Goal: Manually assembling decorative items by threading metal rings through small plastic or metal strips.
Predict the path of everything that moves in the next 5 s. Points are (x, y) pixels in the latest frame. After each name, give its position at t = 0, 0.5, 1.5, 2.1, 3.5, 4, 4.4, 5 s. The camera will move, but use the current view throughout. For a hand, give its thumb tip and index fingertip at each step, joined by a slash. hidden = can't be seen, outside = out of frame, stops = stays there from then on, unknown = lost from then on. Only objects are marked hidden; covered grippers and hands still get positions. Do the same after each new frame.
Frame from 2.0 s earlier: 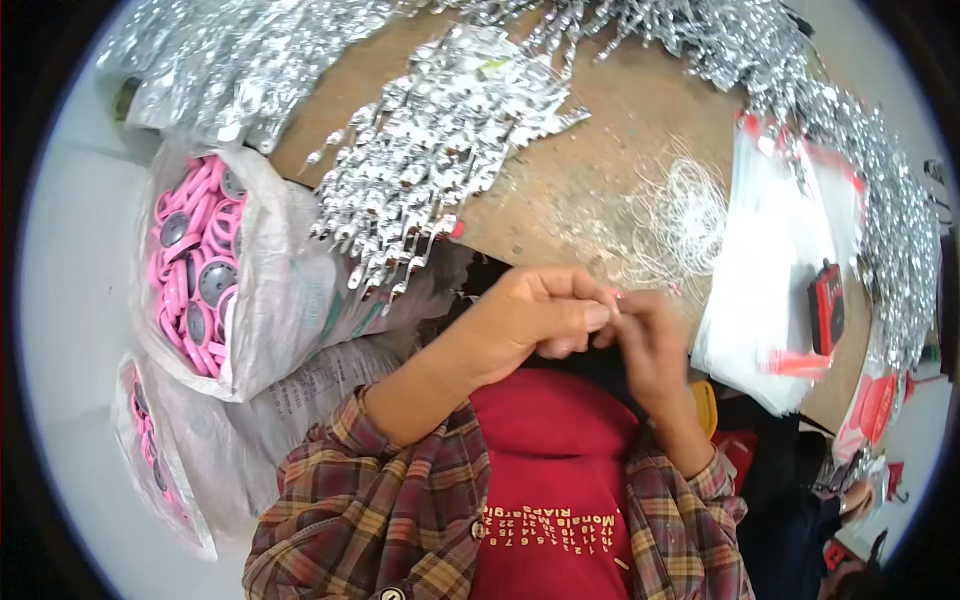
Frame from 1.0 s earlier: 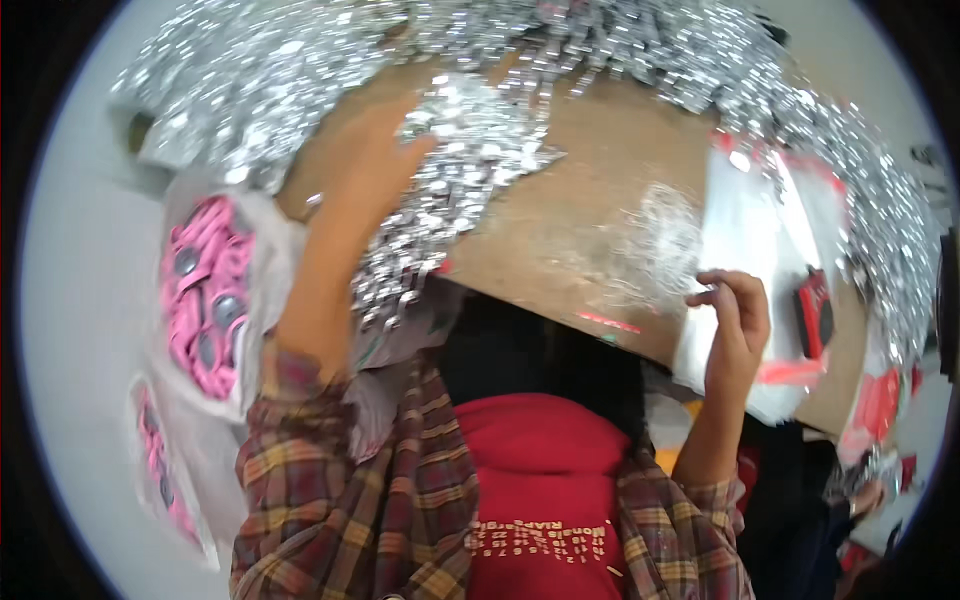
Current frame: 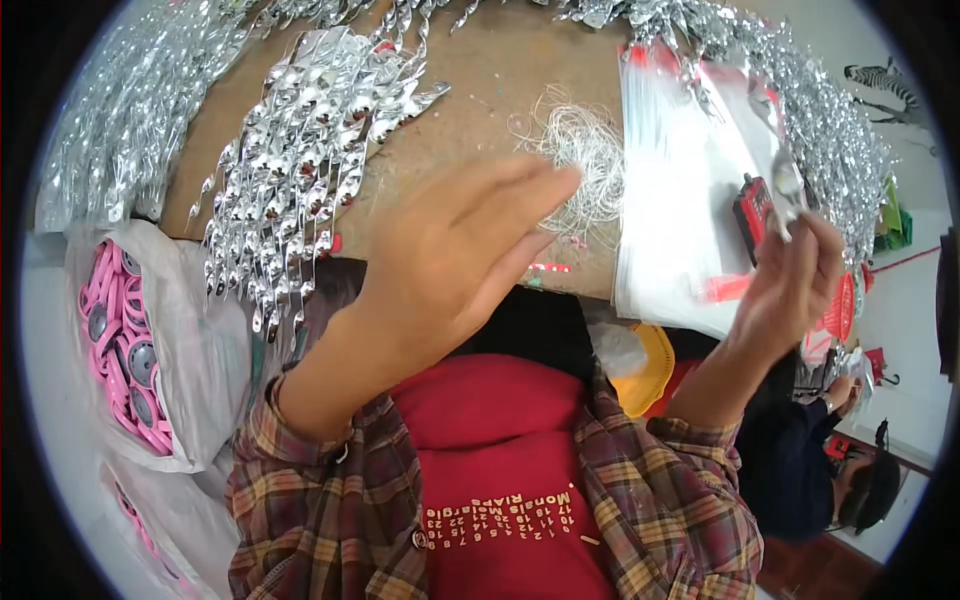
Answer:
twisted silver strip: (782, 162) (586, 296) (491, 246) (471, 237) (518, 257) (508, 249) stops
short white string: hidden hidden (540, 275) (553, 242) (557, 264) (556, 249) (554, 252) (542, 268)
left hand: (529, 239)/(565, 180) (525, 326)/(553, 273) (527, 277)/(522, 265) (507, 266)/(503, 266) (515, 295)/(520, 240) (504, 295)/(509, 241) (503, 294)/(509, 235) (504, 298)/(505, 231)
right hand: (799, 223)/(798, 208) (602, 238)/(597, 231) (554, 272)/(554, 268) (611, 223)/(610, 219) (569, 276)/(572, 265) (579, 258)/(582, 254) (578, 257)/(580, 252) (564, 277)/(567, 272)

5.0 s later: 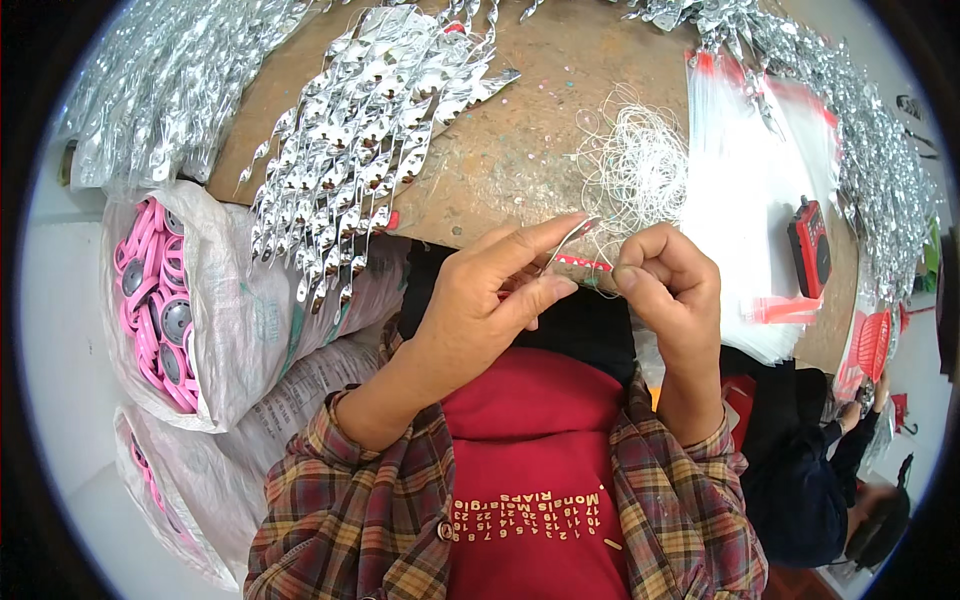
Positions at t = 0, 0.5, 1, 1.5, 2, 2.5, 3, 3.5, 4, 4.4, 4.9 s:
twisted silver strip: (564, 243) (563, 250) (585, 260) (578, 255) (565, 259) (491, 278) (489, 327) (406, 315) (418, 304) (410, 297) (406, 297)
short white string: (603, 262) (601, 258) (604, 249) (616, 249) (627, 244) (585, 252) (572, 286) (584, 272) (577, 263) stops
left hand: (561, 289)/(569, 221) (564, 294)/(575, 231) (573, 269)/(588, 234) (594, 234)/(602, 229) (555, 277)/(573, 235) (486, 290)/(500, 258) (503, 344)/(521, 310) (561, 285)/(564, 279) (559, 275)/(562, 264) (553, 263)/(565, 252) (554, 262)/(563, 254)
right hand: (624, 274)/(627, 270) (617, 266)/(622, 265) (615, 259)/(618, 249) (611, 260)/(609, 241) (663, 227)/(640, 227) (658, 219)/(640, 219) (634, 232)/(617, 234) (614, 259)/(608, 239) (600, 267)/(595, 255) (590, 263)/(585, 252) (588, 266)/(586, 256)

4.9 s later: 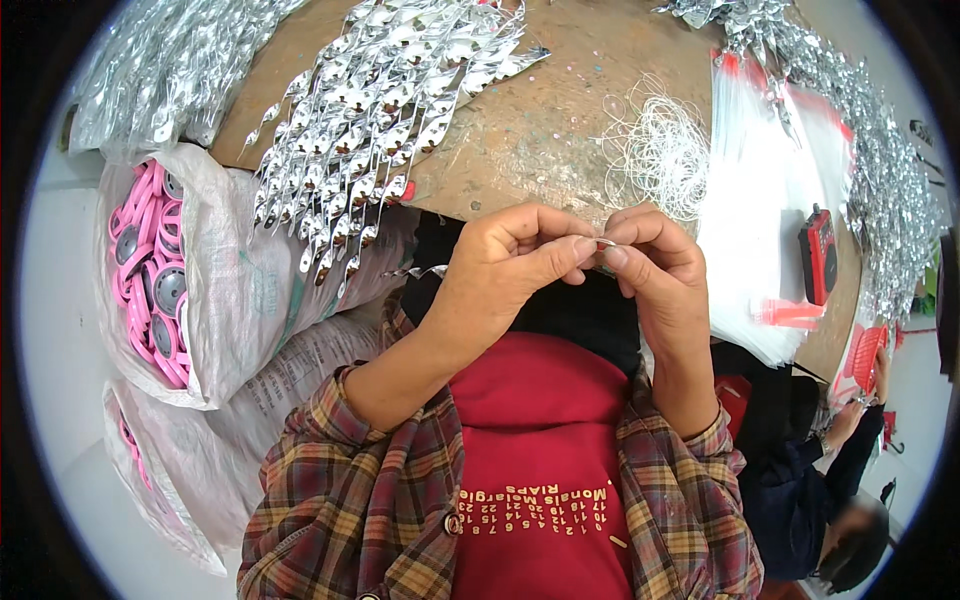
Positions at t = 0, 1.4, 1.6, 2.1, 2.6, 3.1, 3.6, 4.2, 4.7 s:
twisted silver strip: (420, 271) (418, 275) (420, 275) (423, 274) (492, 275) (558, 277) outside hidden hidden
twisted silver strip: hidden hidden hidden hidden hidden hidden hidden (743, 51) (777, 98)
short white string: (603, 242) (601, 259) (597, 255) (619, 251) (583, 242) hidden hidden hidden hidden
left hand: (580, 245)/(588, 237) (581, 251)/(587, 252) (581, 250)/(585, 245) (587, 263)/(593, 247) (555, 248)/(570, 245) (552, 296)/(567, 259) (412, 5)/outside (407, 214)/(412, 168) (542, 251)/(552, 219)
right hand: (612, 251)/(611, 241) (610, 256)/(614, 239) (612, 258)/(616, 248) (655, 240)/(650, 238) (650, 238)/(645, 241) (777, 162)/(772, 144) (737, 193)/(733, 181) (727, 77)/(727, 63) (787, 138)/(782, 132)

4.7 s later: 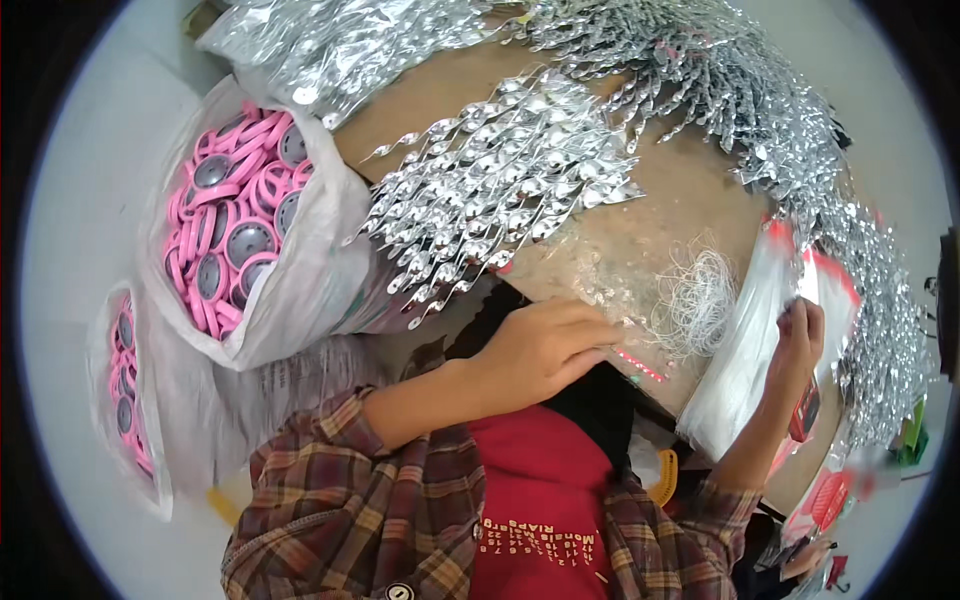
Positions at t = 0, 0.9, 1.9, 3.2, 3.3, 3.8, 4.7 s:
twisted silver strip: (802, 270) (595, 351) (625, 305) (647, 366) (649, 368) (624, 371) (554, 374)
short white string: hidden hidden hidden (658, 361) (657, 365) (640, 362) (638, 369)
left hand: (596, 352)/(613, 331) (554, 234)/(607, 233) (601, 334)/(608, 314) (639, 367)/(651, 346) (644, 361)/(655, 344) (649, 339)/(649, 337) (547, 386)/(578, 363)
right hand: (800, 304)/(798, 299) (633, 470)/(643, 468) (657, 348)/(659, 345) (665, 373)/(667, 357) (664, 375)/(666, 359) (650, 370)/(645, 361) (697, 351)/(688, 350)

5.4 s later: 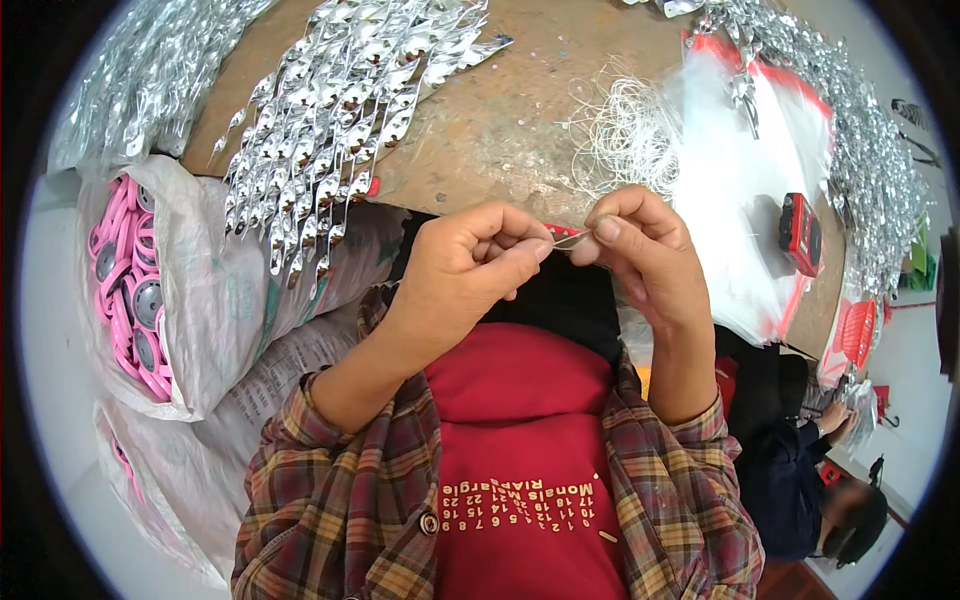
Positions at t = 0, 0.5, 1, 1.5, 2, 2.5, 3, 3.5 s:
short white string: (570, 238) (559, 237) (569, 236) (567, 234) (559, 233) stops
right hand: (610, 220)/(599, 218) (574, 241)/(571, 226) (577, 244)/(577, 234) (590, 238)/(585, 225) (582, 243)/(576, 227) (581, 238)/(581, 229) (576, 241)/(576, 235) (572, 242)/(568, 236)

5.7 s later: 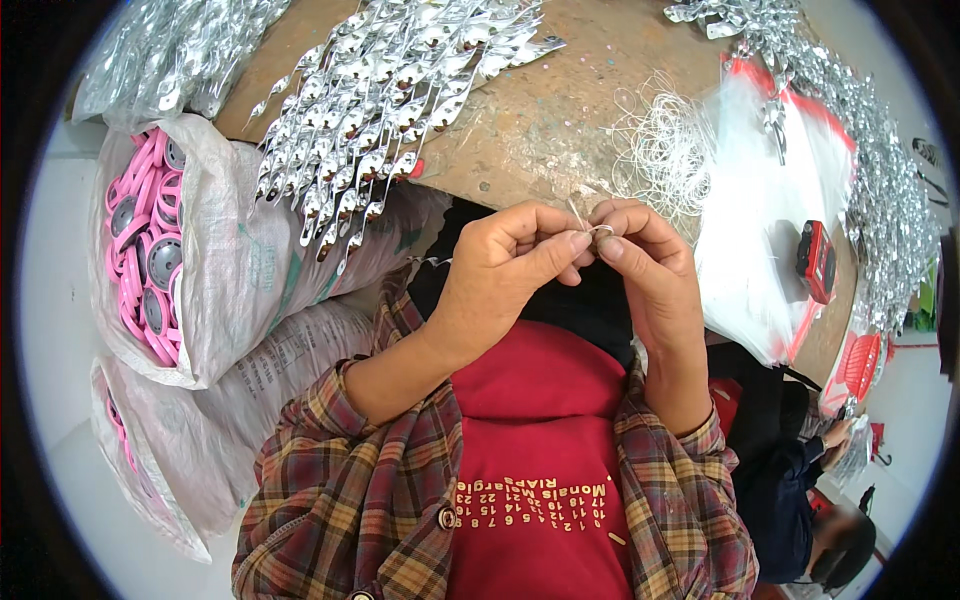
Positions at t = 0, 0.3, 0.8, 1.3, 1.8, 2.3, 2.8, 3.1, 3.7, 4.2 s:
twisted silver strip: (432, 261) (438, 257) (442, 256) (437, 257) (441, 223) (436, 230) (435, 230) (440, 229) (431, 233) (430, 231)
right hand: (608, 245)/(608, 236) (618, 249)/(613, 236) (606, 244)/(605, 232) (615, 252)/(616, 248) (624, 230)/(622, 222) (616, 230)/(611, 227) (606, 235)/(604, 222) (622, 233)/(617, 221) (611, 236)/(613, 224) (602, 241)/(602, 227)

